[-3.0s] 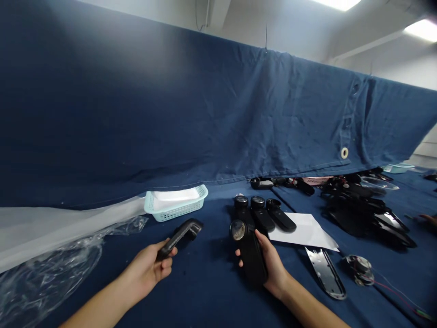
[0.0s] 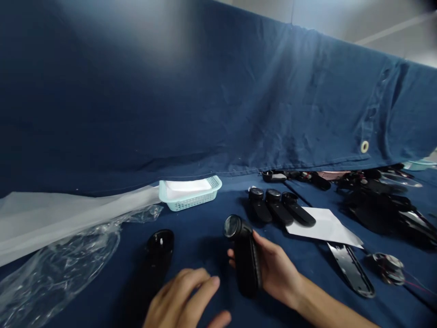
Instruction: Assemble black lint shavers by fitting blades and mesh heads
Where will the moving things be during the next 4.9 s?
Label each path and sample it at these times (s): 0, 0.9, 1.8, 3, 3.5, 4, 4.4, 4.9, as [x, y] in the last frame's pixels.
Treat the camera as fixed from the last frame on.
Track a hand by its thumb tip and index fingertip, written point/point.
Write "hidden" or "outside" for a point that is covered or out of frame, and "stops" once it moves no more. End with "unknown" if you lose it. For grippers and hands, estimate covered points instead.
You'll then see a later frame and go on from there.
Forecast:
black lint shaver with mesh head: [244, 255] [225, 263] [222, 254] [217, 239] [226, 242] [236, 244] [244, 246] [256, 271]
black shaver body with open head: hidden hidden hidden hidden [194, 173] [199, 167] [191, 221] [191, 265]
left hand: [213, 304]/[211, 277] [223, 324]/[224, 248] [223, 302]/[225, 247] unknown
right hand: [252, 233]/[238, 234] [234, 242]/[225, 228] [232, 265]/[223, 225] [233, 247]/[215, 228] unknown

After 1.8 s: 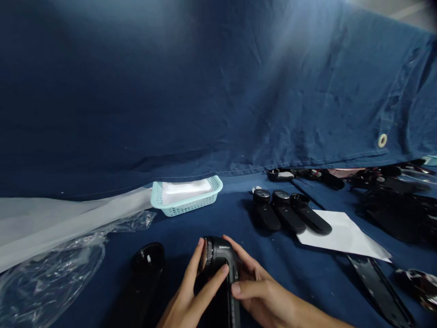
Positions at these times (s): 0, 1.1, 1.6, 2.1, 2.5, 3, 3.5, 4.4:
black lint shaver with mesh head: [223, 278] [217, 258] [228, 261] [240, 264] [250, 267] [268, 303] outside outside
black shaver body with open head: hidden hidden [191, 172] [196, 166] [183, 238] [186, 287] [176, 298] [176, 298]
right hand: [236, 299]/[224, 239] [237, 272]/[214, 241] unknown

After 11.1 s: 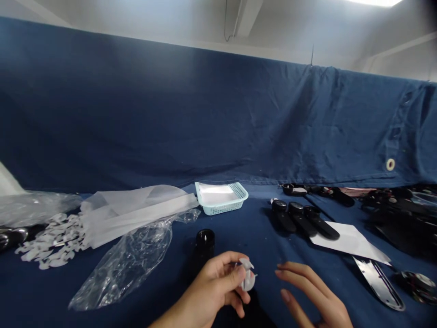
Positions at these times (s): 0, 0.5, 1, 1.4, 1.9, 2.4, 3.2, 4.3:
black shaver body with open head: [251, 312] [251, 312] [251, 312] [251, 312] outside [249, 327] outside outside
white blade rotor: [247, 274] [242, 281] [247, 291] [248, 299] [244, 299] [250, 271] [250, 288] [247, 293]
left hand: [249, 267]/[249, 264] [243, 271]/[247, 267] [246, 279]/[247, 270] [249, 288]/[244, 272] [245, 302]/[235, 268] [256, 320]/[243, 269] [252, 316]/[240, 267] [249, 318]/[239, 272]
right hand: [284, 293]/[277, 278] [281, 294]/[274, 277] [254, 307]/[245, 271] [252, 323]/[240, 281] [253, 308]/[234, 288] [256, 280]/[244, 260] [257, 305]/[250, 289] [251, 290]/[255, 301]

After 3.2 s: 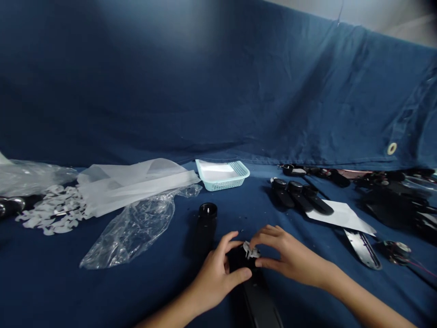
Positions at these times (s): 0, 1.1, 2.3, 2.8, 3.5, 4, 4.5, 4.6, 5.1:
black shaver body with open head: [255, 287] [253, 290] [253, 293] [254, 295] [255, 299] [254, 300] [256, 301] [256, 302] [255, 306]
white blade rotor: [251, 251] [247, 255] [247, 254] [246, 257] [246, 256] [251, 259] [250, 260] stops
right hand: [257, 265]/[251, 252] [251, 254]/[255, 262] [254, 248]/[254, 258] [248, 257]/[240, 253] [248, 255]/[245, 256] [256, 256]/[246, 268] [258, 256]/[251, 263] [265, 256]/[251, 261] [265, 261]/[243, 260]

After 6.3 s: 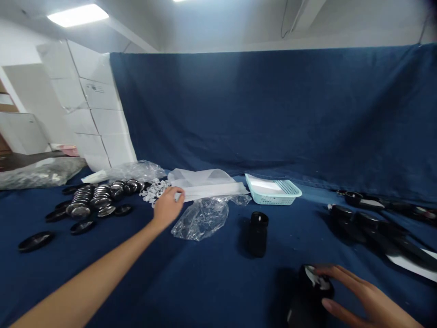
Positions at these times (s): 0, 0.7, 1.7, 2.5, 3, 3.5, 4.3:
light blue plastic basket: [272, 190] [272, 190] [272, 190] [272, 190] [272, 190] [272, 190] [292, 188]
white blade rotor: hidden hidden [146, 195] [252, 209] [257, 215] stops
small bunch of white blade rotors: hidden hidden [149, 203] [174, 216] stops
right hand: [325, 299]/[313, 273] [337, 306]/[318, 259] [281, 215]/[276, 206] [259, 231]/[256, 208] [260, 230]/[258, 205] [268, 214]/[265, 203] [281, 195]/[284, 198]

